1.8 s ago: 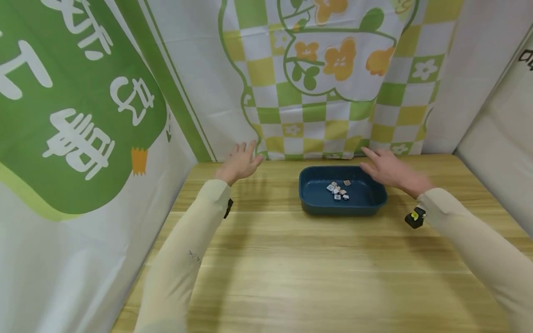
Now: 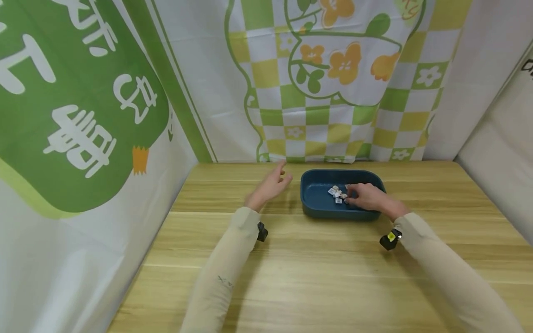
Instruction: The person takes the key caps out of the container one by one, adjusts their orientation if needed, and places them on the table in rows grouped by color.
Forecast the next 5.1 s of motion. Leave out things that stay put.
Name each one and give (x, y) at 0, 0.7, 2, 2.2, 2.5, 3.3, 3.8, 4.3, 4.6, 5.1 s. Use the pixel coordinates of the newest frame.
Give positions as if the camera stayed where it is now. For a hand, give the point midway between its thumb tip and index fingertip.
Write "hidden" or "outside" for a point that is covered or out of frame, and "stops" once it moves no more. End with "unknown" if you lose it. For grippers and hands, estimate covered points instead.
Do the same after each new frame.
white key cap: hidden hidden (353, 187) (355, 188) (353, 190) (342, 195) (336, 200) (317, 231) (314, 240) (310, 255)
left hand: (282, 168) (291, 176) (295, 181) stops
right hand: (336, 198) (334, 200) (340, 187) (343, 189) (341, 190) (330, 195) (324, 202) (306, 232) (303, 241) (299, 255)

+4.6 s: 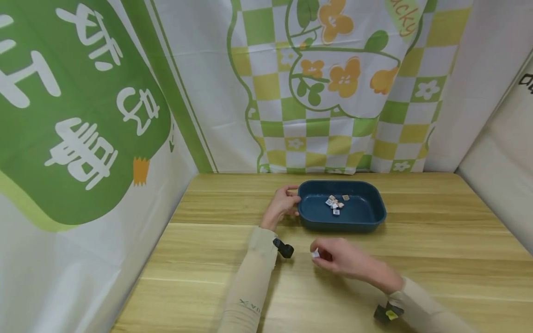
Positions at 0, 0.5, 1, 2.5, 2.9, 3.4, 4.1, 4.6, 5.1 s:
white key cap: (315, 254) (311, 270) (310, 273) (315, 260) stops
right hand: (304, 255) (300, 270) (299, 273) (308, 249) (314, 235) (322, 212) (329, 198) (331, 197) (326, 202)

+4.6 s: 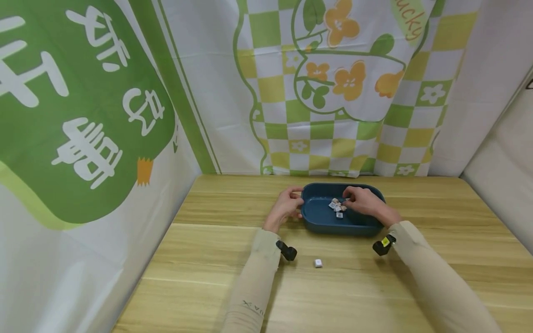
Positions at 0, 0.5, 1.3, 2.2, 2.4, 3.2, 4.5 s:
white key cap: (337, 208) (337, 208) (338, 208) (339, 204) (339, 203) (342, 205) (341, 229)
right hand: (334, 200) (329, 206) (326, 207) (328, 204) (328, 202) (330, 205) (329, 230)

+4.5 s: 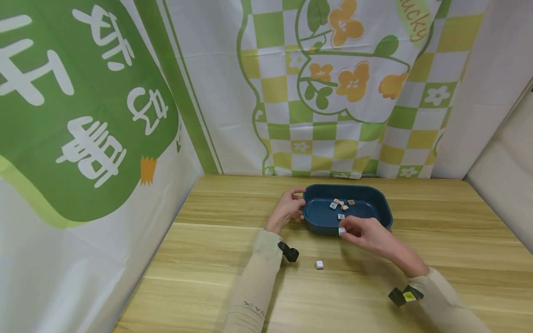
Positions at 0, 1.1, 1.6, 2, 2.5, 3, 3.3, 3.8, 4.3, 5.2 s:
white key cap: (342, 230) (334, 251) (332, 263) stops
right hand: (331, 232) (324, 252) (321, 260) (322, 262) (322, 263) (326, 250) (327, 242) (326, 225) (327, 210) (323, 203)

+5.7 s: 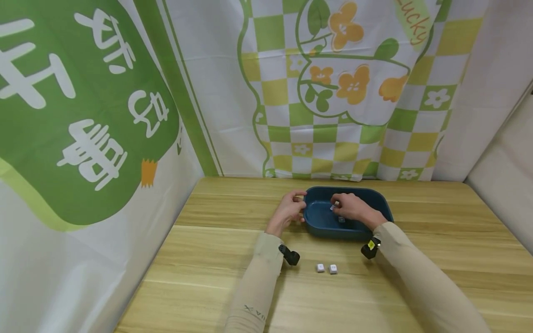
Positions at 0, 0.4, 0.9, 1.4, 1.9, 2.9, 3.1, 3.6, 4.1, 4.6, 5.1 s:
white key cap: (332, 208) (333, 208) (333, 207) (334, 203) (335, 203) (344, 203) (345, 206) (347, 220) (348, 236) (347, 248) (347, 262)
right hand: (323, 206) (322, 206) (322, 207) (321, 203) (321, 202) (331, 205) (331, 207) (334, 222) (336, 238) (336, 249) (335, 263)

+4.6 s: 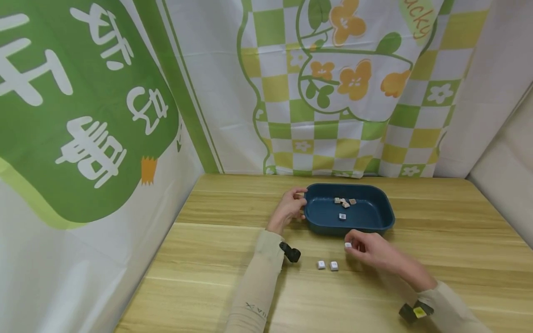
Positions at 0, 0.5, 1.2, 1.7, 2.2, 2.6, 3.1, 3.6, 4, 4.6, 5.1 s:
white key cap: (348, 245) (348, 259) (346, 265) stops
right hand: (337, 246) (336, 260) (334, 264) (335, 265) (337, 259) (337, 244) (336, 229) (339, 217) (339, 211) (335, 209) (331, 212)

